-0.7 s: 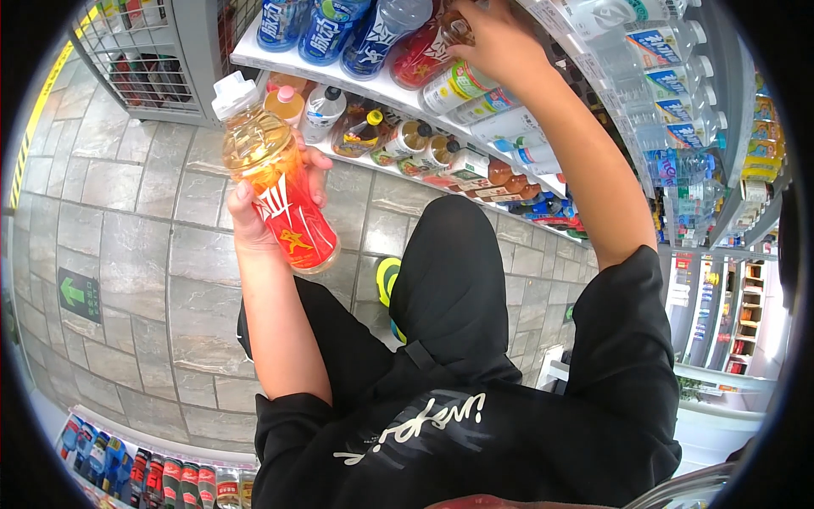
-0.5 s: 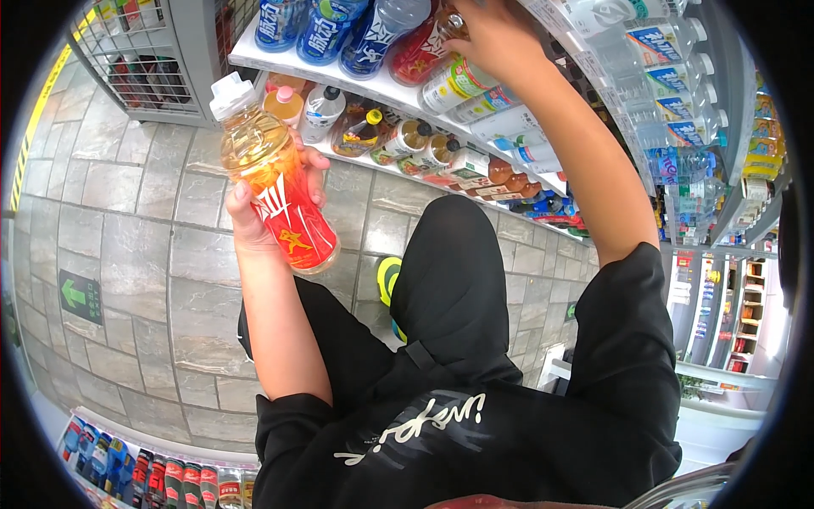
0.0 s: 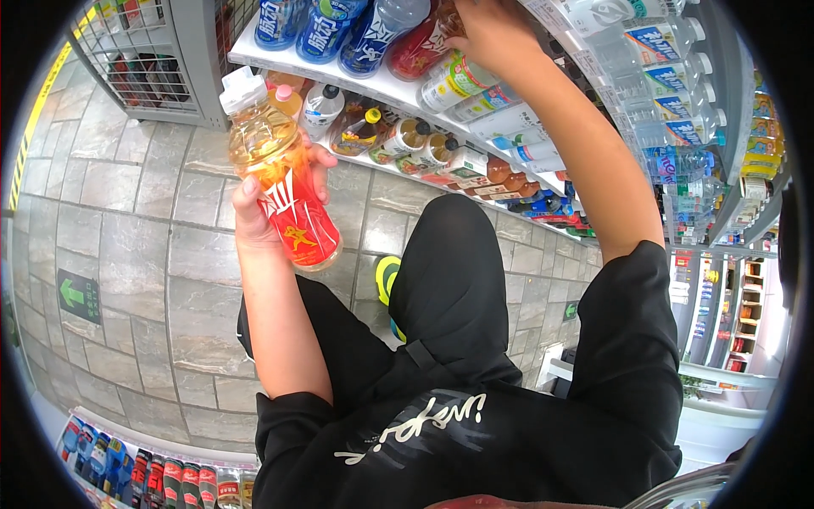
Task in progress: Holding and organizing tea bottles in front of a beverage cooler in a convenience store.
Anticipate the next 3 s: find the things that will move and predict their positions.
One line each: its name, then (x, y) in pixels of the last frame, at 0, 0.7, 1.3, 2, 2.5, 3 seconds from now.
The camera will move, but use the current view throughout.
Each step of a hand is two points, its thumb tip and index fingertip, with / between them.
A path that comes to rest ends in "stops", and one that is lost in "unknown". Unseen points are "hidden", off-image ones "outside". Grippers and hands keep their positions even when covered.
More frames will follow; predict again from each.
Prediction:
red-labeled amber drink bottle with white cap: (280, 179) (280, 185) (277, 191) (277, 171) (309, 169) (360, 182)
red-labeled amber drink bottle with white cap: (427, 41) (430, 36) (432, 30) (439, 25) stops
left hand: (247, 180)/(303, 137) (245, 186)/(304, 138) (240, 193)/(300, 143) (244, 152)/(297, 128) (255, 139)/(320, 134) (348, 181)/(360, 126)
right hand: (463, 38)/outside (456, 40)/outside (454, 32)/outside (410, 152)/(404, 117) (332, 150)/(354, 97) (371, 184)/(373, 138)

